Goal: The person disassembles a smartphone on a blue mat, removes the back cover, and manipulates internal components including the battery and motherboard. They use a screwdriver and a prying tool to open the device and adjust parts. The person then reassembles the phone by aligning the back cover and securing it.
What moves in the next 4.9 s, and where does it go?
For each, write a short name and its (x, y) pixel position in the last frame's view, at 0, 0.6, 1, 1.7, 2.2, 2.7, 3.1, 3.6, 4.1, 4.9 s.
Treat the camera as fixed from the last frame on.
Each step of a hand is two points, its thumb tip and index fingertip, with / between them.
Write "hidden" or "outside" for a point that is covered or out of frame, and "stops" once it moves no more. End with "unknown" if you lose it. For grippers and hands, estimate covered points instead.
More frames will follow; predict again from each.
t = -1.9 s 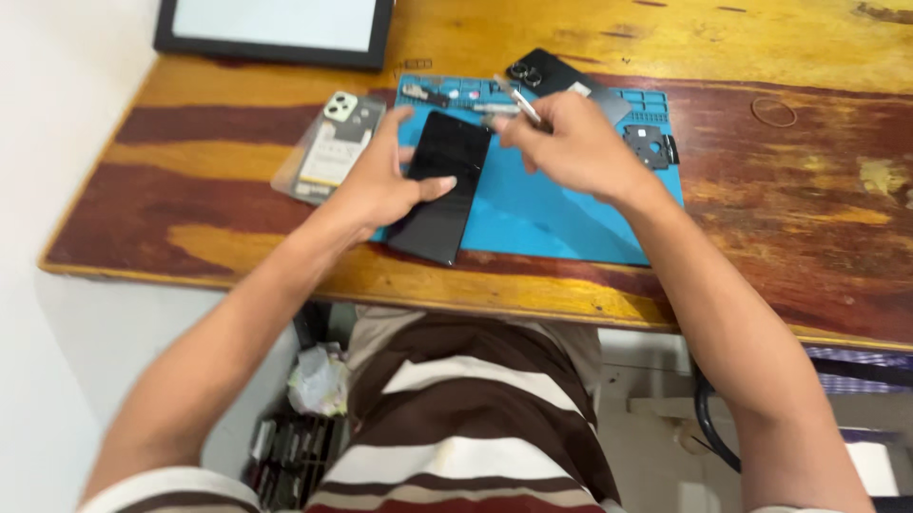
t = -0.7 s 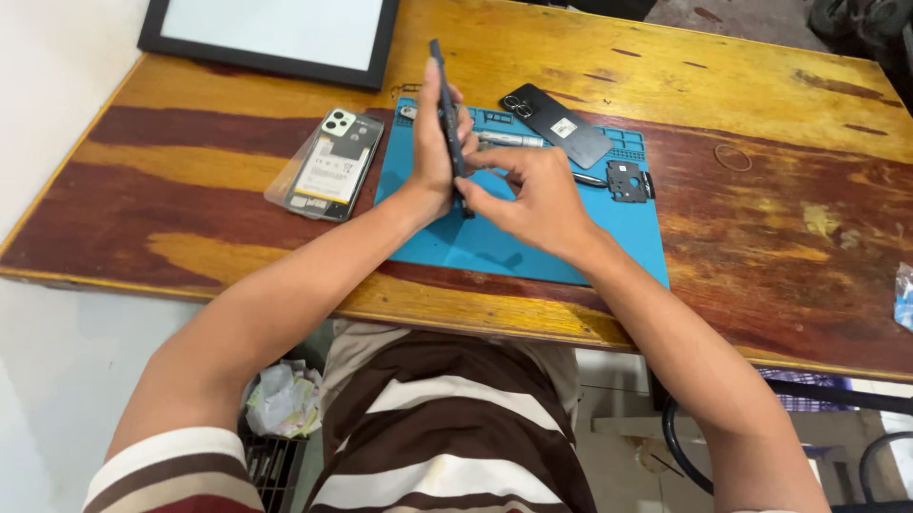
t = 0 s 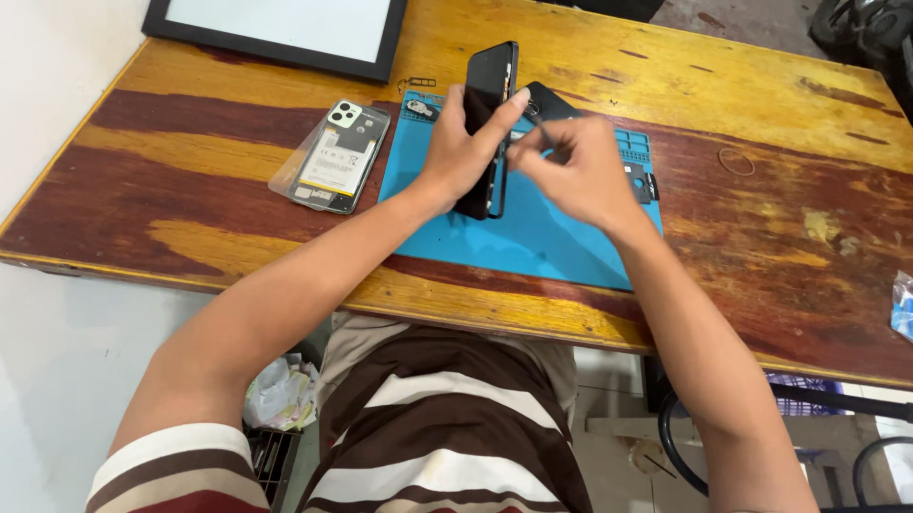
black smartphone with loose screen: (488, 131) (466, 174) (470, 188) (473, 147) (492, 124) (494, 118) (496, 108) (505, 99) (511, 96) (519, 95)
thin metal prying tool: (544, 134) (605, 107) (570, 131) (568, 119) (523, 130) (537, 115) (545, 110) (557, 100) (567, 112) (585, 120)
left hand: (523, 105)/(500, 103) (517, 150)/(478, 146) (520, 187)/(506, 149) (491, 84)/(480, 133) (456, 83)/(482, 108) (438, 79)/(490, 86) (436, 68)/(473, 57) (453, 74)/(473, 51) (467, 67)/(489, 54) (464, 79)/(479, 72)
right hand: (520, 150)/(515, 153) (609, 73)/(571, 119) (558, 113)/(546, 145) (540, 109)/(538, 144) (510, 137)/(521, 152) (525, 119)/(535, 132) (535, 108)/(540, 118) (546, 99)/(549, 110) (545, 98)/(558, 124) (544, 109)/(558, 124)

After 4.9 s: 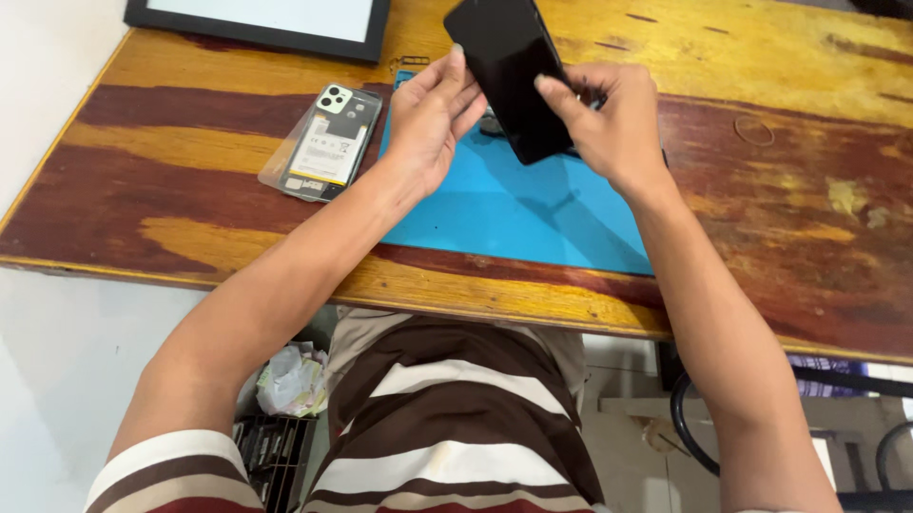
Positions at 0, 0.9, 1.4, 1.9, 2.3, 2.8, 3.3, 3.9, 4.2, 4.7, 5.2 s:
black smartphone with loose screen: (516, 68) (545, 55) (549, 57) (545, 50) (546, 53) (532, 51) (533, 53) (512, 69) (487, 84) (500, 82) (508, 73)
thin metal prying tool: (588, 94) (615, 71) (617, 71) (628, 72) (621, 71) (591, 73) (594, 84) (557, 111) (541, 120) (552, 102) (570, 96)
left hand: (458, 52)/(474, 44) (524, 139)/(483, 14) (532, 141)/(489, 15) (525, 115)/(501, 35) (527, 104)/(533, 54) (523, 121)/(521, 56) (513, 87)/(516, 80) (461, 23)/(466, 1) (458, 20)/outside (445, 16)/(469, 21) (450, 38)/(478, 32)
right hand: (544, 83)/(559, 99) (567, 59)/(571, 94) (575, 52)/(572, 96) (577, 44)/(557, 66) (588, 39)/(562, 77) (557, 47)/(558, 64) (551, 80)/(573, 84) (522, 102)/(552, 106) (500, 106)/(534, 126) (522, 95)/(547, 124) (538, 79)/(547, 94)

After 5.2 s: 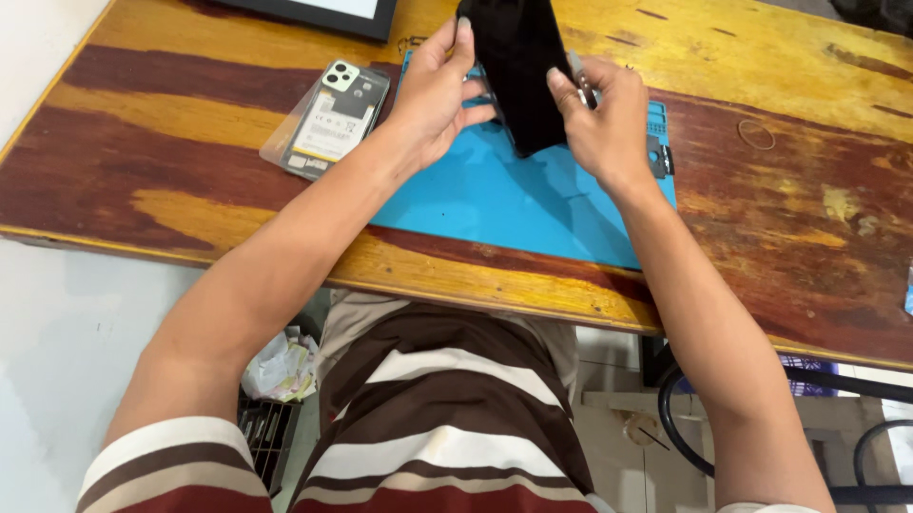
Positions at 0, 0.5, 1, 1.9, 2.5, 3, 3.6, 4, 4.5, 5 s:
black smartphone with loose screen: (524, 64) (522, 70) (515, 70) (485, 152) (474, 165) (463, 182) (466, 184) (465, 185) (469, 171) (464, 181)
thin metal prying tool: (586, 90) (579, 81) (575, 82) (528, 134) (515, 148) (496, 169) (491, 168) (488, 167) (497, 155) (483, 166)
left hand: (466, 25)/(494, 20) (462, 21)/(491, 25) (462, 17)/(490, 13) (481, 79)/(486, 84) (480, 123)/(458, 83) (500, 257)/(457, 181) (495, 255)/(436, 173) (459, 296)/(435, 124) (481, 280)/(449, 182) (507, 249)/(470, 191)
right hand: (554, 71)/(563, 87) (550, 75)/(555, 95) (544, 77)/(550, 102) (501, 168)/(531, 174) (490, 181)/(516, 185) (474, 194)/(503, 201) (477, 184)/(517, 203) (473, 174)/(514, 198) (480, 171)/(511, 188) (467, 181)/(509, 198)

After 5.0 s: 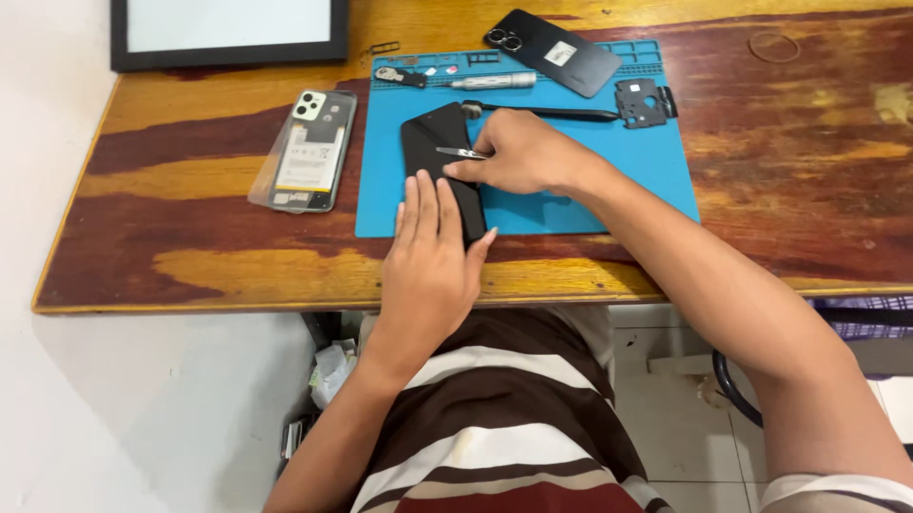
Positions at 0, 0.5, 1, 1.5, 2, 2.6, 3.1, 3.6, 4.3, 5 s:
thin metal prying tool: (466, 154) (508, 70) (484, 95) (487, 81) (542, 94) (519, 116) (511, 115) (496, 99) (477, 95) (471, 104)
left hand: (492, 234)/(444, 184) (485, 241)/(447, 189) (473, 245)/(446, 190) (405, 252)/(409, 187) (402, 246)/(417, 181) (402, 239)/(418, 175) (402, 240)/(418, 177) (407, 239)/(420, 173) (422, 232)/(425, 154) (468, 219)/(492, 129)
right hand: (452, 172)/(501, 180) (501, 43)/(502, 72) (473, 93)/(479, 85) (481, 105)/(479, 88) (527, 69)/(525, 104) (512, 129)/(506, 118) (509, 124)/(502, 118) (490, 100)/(494, 97) (473, 94)/(471, 99) (468, 100)/(466, 95)

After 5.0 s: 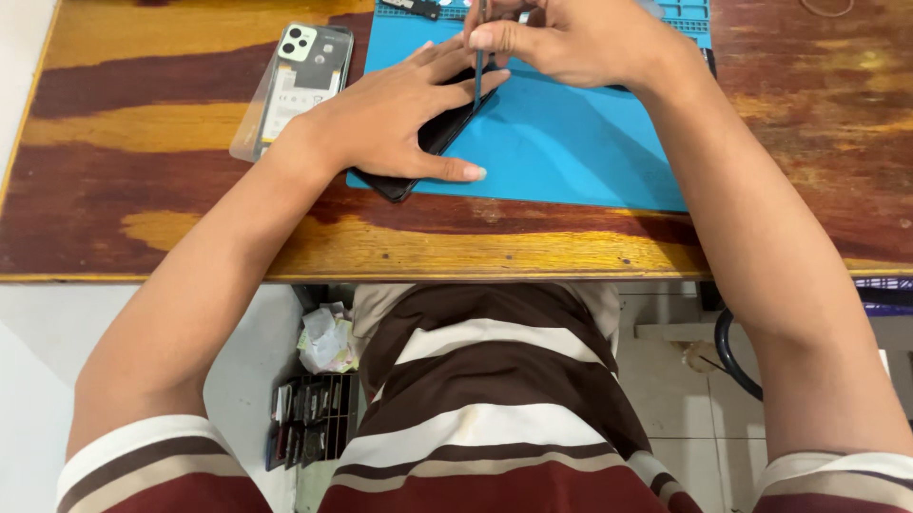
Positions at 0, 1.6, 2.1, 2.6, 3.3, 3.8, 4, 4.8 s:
thin metal prying tool: (481, 43) (499, 37) (511, 27) (516, 56) (521, 89) (511, 97) (515, 96) (497, 141)
left hand: (475, 181)/(503, 74) (475, 175)/(465, 100) (481, 174)/(462, 109) (485, 169)/(470, 107) (440, 119)/(477, 113) (471, 114)/(445, 124) (461, 112)/(460, 116) (438, 162)/(441, 45)
right hand: (477, 37)/(475, 31) (490, 48)/(490, 37) (500, 50)/(495, 31) outside (533, 96)/(497, 88) (528, 95)/(507, 98) (526, 98)/(504, 97) (507, 150)/(458, 142)

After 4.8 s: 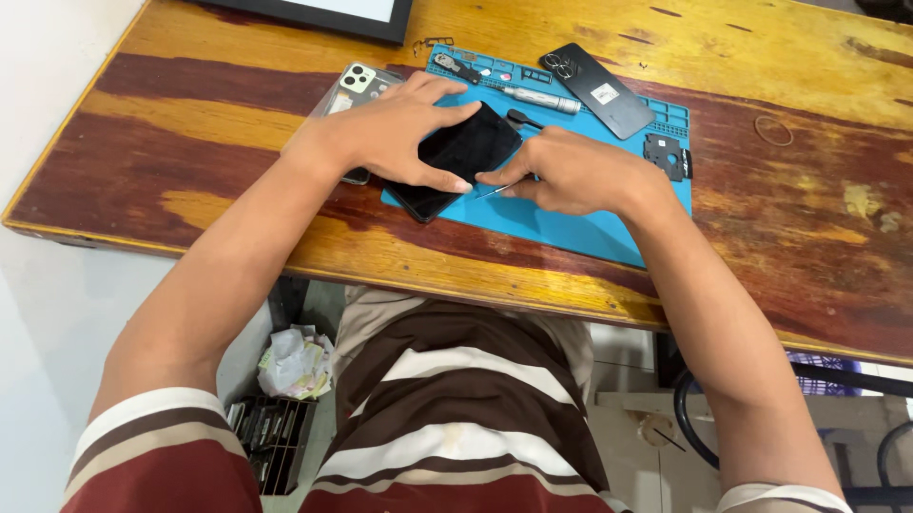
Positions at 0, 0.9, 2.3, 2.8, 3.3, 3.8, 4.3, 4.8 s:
black smartphone with loose screen: (454, 160) (447, 157) (462, 165) (476, 97) (506, 35) (495, 9) outside outside
thin metal prying tool: (509, 185) (486, 187) (553, 115) (607, 49) (583, 66) (560, 82) (591, 70) (623, 74)
left hand: (455, 195)/(471, 106) (438, 197)/(459, 98) (438, 222)/(411, 151) (459, 128)/(443, 125) outside/(528, 29) (470, 11)/(504, 10) (486, 19)/(508, 8) (470, 22)/(494, 9)
right hand: (516, 194)/(477, 181) (499, 187)/(469, 183) (545, 128)/(542, 111) (567, 61)/(573, 50) (495, 119)/(517, 65) (531, 75)/(542, 86) (553, 65)/(561, 105) (554, 57)/(548, 37)

